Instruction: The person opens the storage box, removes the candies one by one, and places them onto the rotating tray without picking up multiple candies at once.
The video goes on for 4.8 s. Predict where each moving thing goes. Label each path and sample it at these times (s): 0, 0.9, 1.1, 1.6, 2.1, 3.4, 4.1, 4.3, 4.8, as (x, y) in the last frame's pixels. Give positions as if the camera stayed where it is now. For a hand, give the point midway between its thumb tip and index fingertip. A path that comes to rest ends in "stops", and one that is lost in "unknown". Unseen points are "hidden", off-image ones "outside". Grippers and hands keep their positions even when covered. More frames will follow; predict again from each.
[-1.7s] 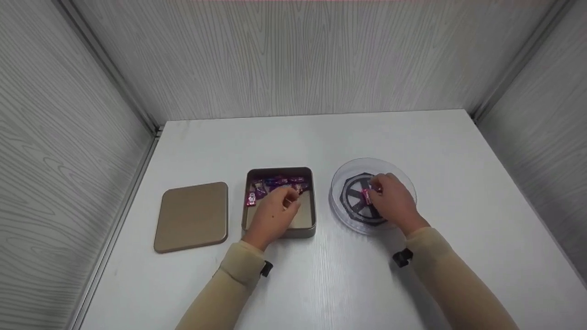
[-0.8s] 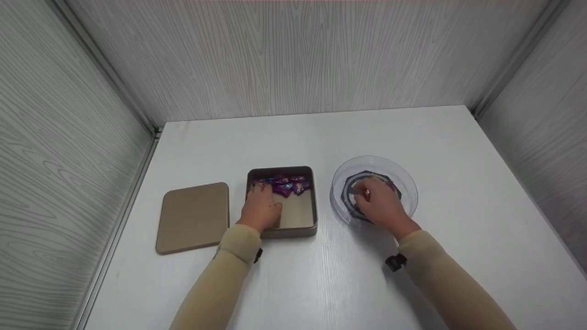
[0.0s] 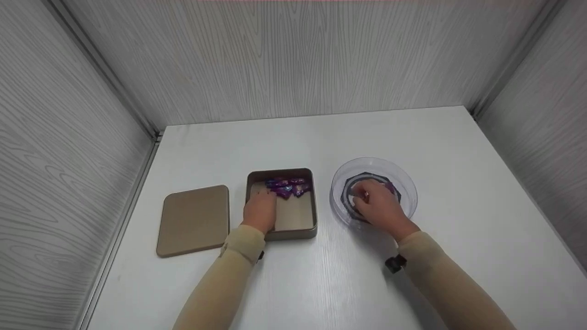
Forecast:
purple wrapped candy: hidden (279, 192) (290, 195) (316, 201) (325, 209) (377, 190) hidden hidden hidden
left hand: (268, 197) (277, 189) (290, 190) (312, 197) (320, 202) (285, 202) (267, 206) (266, 204) (268, 198)
right hand: (350, 190) (344, 196) (338, 197) (321, 206) (321, 207) (371, 187) (356, 188) (356, 190) (353, 192)

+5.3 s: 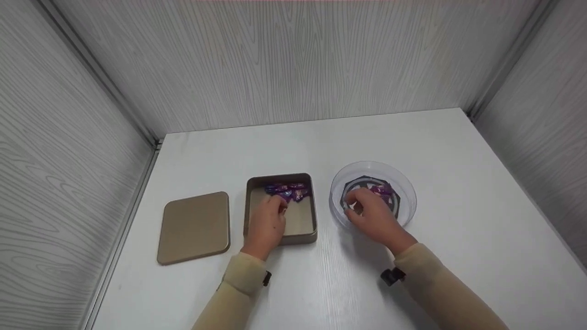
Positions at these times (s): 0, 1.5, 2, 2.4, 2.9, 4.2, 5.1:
red wrapped candy with white label: hidden (353, 210) (386, 192) hidden hidden (398, 200) (398, 200)
purple wrapped candy: hidden (281, 198) (281, 198) (281, 198) hidden (287, 214) (314, 210)
left hand: (281, 205) (317, 216) (307, 214) (298, 212) (288, 203) (281, 207) (311, 206)
right hand: (341, 202) (347, 205) (383, 189) (381, 192) (365, 194) (350, 201) (326, 210)

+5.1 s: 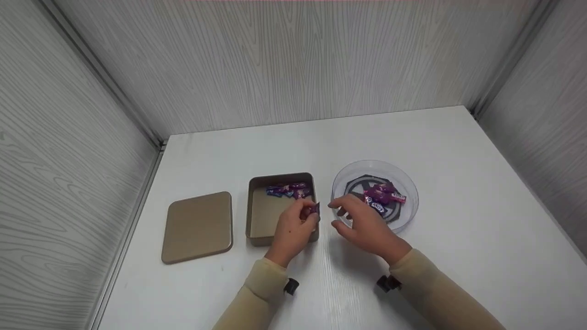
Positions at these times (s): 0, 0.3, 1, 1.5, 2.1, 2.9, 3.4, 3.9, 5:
purple wrapped candy: (315, 209) (327, 213) (366, 197) (384, 193) hidden hidden hidden hidden hidden
magenta wrapped candy: hidden hidden hidden hidden hidden hidden hidden (301, 195) (320, 218)
left hand: (312, 205) (321, 207) (311, 204) (299, 201) (286, 187) (300, 187) (297, 189) (297, 192) (322, 212)
right hand: (327, 209) (322, 214) (357, 196) (383, 189) (369, 191) (357, 196) (356, 197) (354, 198) (318, 219)

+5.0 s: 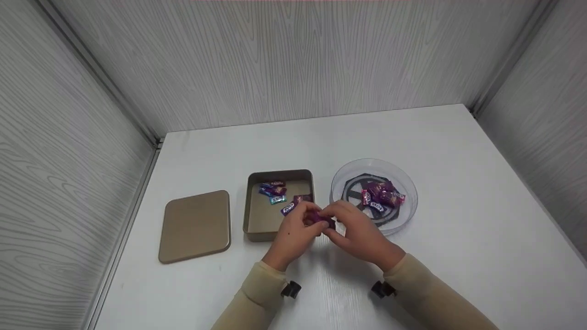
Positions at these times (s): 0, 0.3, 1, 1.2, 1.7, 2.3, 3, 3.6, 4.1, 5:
magenta wrapped candy: (318, 218) (325, 221) (369, 193) (369, 198) (362, 206) (362, 206) (362, 206) (362, 206) (362, 206) hidden
dark purple wrapped candy: (303, 198) (303, 198) (303, 198) (303, 198) (303, 198) (308, 203) (307, 205) (307, 205) (320, 213) (348, 212)
left hand: (321, 212) (323, 214) (303, 205) (299, 204) (296, 196) (304, 198) (302, 202) (305, 201) (316, 209) (329, 216)
right hand: (316, 219) (322, 219) (364, 189) (369, 193) (362, 196) (354, 197) (350, 201) (334, 208) (317, 214) (342, 209)

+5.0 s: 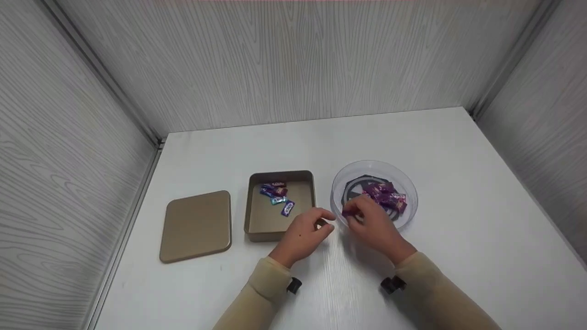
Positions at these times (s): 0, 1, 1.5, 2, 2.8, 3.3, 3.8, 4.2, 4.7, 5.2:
dark purple wrapped candy: (349, 213) (372, 199) hidden hidden hidden hidden hidden hidden hidden hidden
blue-violet wrapped candy with white label: (288, 209) (288, 209) hidden hidden (307, 207) (330, 222) (337, 224) (345, 210) (348, 204) (351, 198)
left hand: (330, 217) (292, 206) (289, 209) (289, 215) (305, 204) (320, 214) (328, 215) (322, 213) (302, 210) (281, 205)
right hand: (343, 210) (366, 199) (359, 203) (355, 207) (338, 212) (326, 220) (330, 221) (343, 208) (359, 199) (356, 200)

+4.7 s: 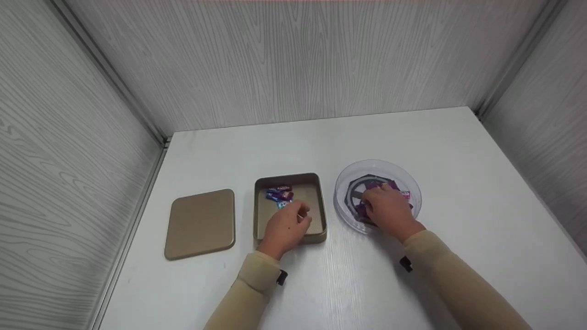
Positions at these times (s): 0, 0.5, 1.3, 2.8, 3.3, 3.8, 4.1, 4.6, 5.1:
light blue wrapped candy: (283, 204) (283, 204) (292, 218) (332, 222) (331, 216) hidden hidden hidden (361, 203)
purple and pink wrapped candy: (286, 195) (286, 195) (286, 195) (286, 195) (286, 195) (286, 195) (286, 195) (289, 196) (294, 208)
left hand: (305, 209) (284, 203) (283, 212) (325, 214) (330, 211) (312, 209) (295, 207) (288, 199) (288, 204)
right hand: (362, 198) (359, 200) (355, 205) (326, 217) (329, 216) (356, 195) (361, 195) (357, 196) (354, 198)

